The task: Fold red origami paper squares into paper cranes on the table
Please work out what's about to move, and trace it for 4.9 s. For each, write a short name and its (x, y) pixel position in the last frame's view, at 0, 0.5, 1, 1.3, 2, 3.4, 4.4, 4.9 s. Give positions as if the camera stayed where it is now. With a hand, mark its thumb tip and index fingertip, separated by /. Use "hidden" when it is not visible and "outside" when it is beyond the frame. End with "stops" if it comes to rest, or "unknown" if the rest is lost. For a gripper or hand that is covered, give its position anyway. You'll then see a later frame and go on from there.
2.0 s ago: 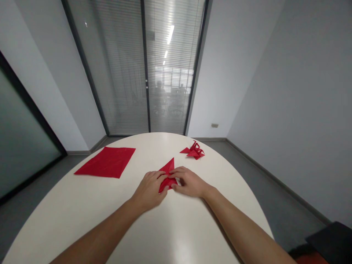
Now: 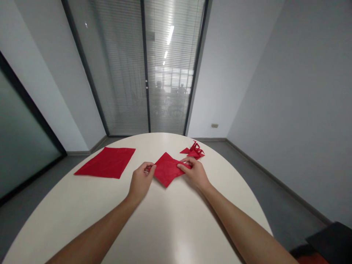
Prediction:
partly folded red origami paper: (167, 169) (169, 178) (168, 179) (168, 176) (168, 174) (168, 172) (167, 178) (167, 178)
left hand: (155, 165)/(155, 167) (155, 173)/(157, 170) (163, 182)/(170, 173) (165, 183)/(167, 174) (164, 179)/(165, 179) (163, 179)/(167, 179) (166, 189)/(170, 179) (167, 188)/(170, 177)
right hand: (178, 164)/(180, 163) (178, 170)/(179, 167) (174, 178)/(169, 174) (169, 185)/(167, 175) (172, 183)/(169, 178) (172, 178)/(169, 177) (176, 189)/(166, 174) (177, 186)/(167, 172)

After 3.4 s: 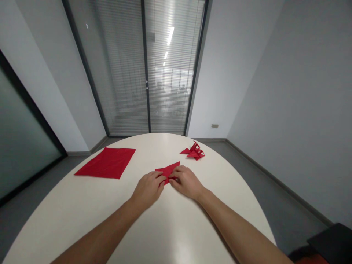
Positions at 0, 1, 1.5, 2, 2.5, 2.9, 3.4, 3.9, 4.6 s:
left hand: (162, 181)/(166, 180) (166, 190)/(169, 181) (167, 189)/(170, 178) (164, 188)/(167, 178) (161, 177)/(164, 174) (160, 178)/(164, 173) (159, 182)/(165, 182) (163, 183)/(160, 173) (163, 180)/(166, 172)
right hand: (171, 180)/(169, 179) (176, 191)/(166, 176) (176, 188)/(167, 174) (171, 184)/(171, 185) (171, 182)/(171, 182) (173, 181)/(167, 179) (173, 183)/(167, 183) (172, 185)/(167, 182) (167, 196)/(165, 184)

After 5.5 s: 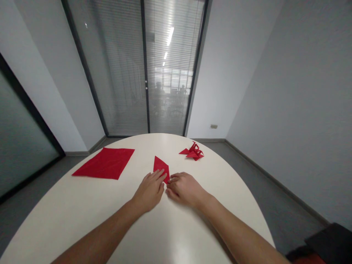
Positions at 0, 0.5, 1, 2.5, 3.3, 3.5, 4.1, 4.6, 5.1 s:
partly folded red origami paper: (163, 172) (169, 177) (168, 177) (167, 178) (169, 186) (169, 186) (170, 187) stops
left hand: (162, 183)/(167, 175) (168, 187)/(173, 182) (166, 185)/(169, 176) (158, 179)/(161, 178) (159, 177)/(159, 178) (158, 178)/(158, 179) (163, 180)/(162, 180) (160, 180)/(162, 179) (161, 180)/(164, 178)
right hand: (169, 190)/(172, 193) (173, 183)/(168, 176) (171, 185)/(168, 170) (177, 179)/(176, 179) (174, 175)/(175, 174) (173, 175)/(175, 175) (171, 176)/(173, 176) (174, 177)/(170, 176) (172, 182)/(167, 178)

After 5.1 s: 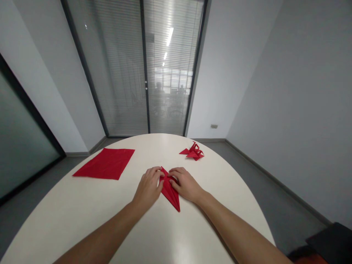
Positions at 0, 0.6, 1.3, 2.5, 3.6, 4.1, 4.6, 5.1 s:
partly folded red origami paper: (170, 188) (170, 188) (166, 180) (161, 176) (167, 176) stops
left hand: (161, 179)/(165, 177) (165, 183)/(169, 174) (162, 182)/(165, 173) (154, 176)/(154, 166) (162, 179)/(165, 172) (161, 177)/(164, 177) (160, 176)/(164, 178) (158, 178)/(165, 177)
right hand: (172, 181)/(167, 178) (171, 183)/(167, 173) (167, 183)/(163, 178) (162, 199)/(163, 176) (167, 193)/(173, 174) (173, 182)/(171, 183) (174, 179)/(171, 181) (176, 182)/(169, 182)

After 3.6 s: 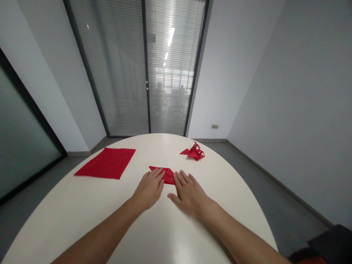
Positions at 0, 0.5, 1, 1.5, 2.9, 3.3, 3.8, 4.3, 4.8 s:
left hand: (163, 180)/(166, 172) (162, 177)/(165, 177) (161, 176)/(164, 178) (159, 179)/(166, 178) (162, 188)/(172, 181) (163, 191)/(173, 182) (166, 191)/(174, 187) (168, 191)/(175, 187) (170, 191)/(173, 187)
right hand: (168, 193)/(173, 175) (174, 182)/(172, 184) (175, 179)/(172, 181) (177, 182)/(170, 182) (175, 183)/(170, 183) (174, 181)/(170, 175) (174, 180)/(170, 174) (171, 185)/(166, 173) (172, 185)/(168, 172)

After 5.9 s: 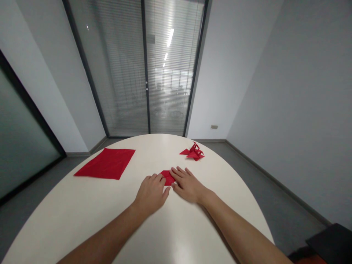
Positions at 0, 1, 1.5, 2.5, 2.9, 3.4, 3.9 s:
left hand: (168, 186)/(166, 184) (161, 181)/(165, 182) (159, 179)/(162, 180) (160, 175)/(163, 174) (160, 174)/(161, 172) (160, 182)/(167, 179) (162, 183)/(171, 177)
right hand: (172, 184)/(169, 171) (174, 177)/(173, 178) (175, 182)/(170, 177) (175, 176)/(172, 176) (175, 174)/(174, 171) (177, 175)/(175, 174) (166, 187)/(165, 172)

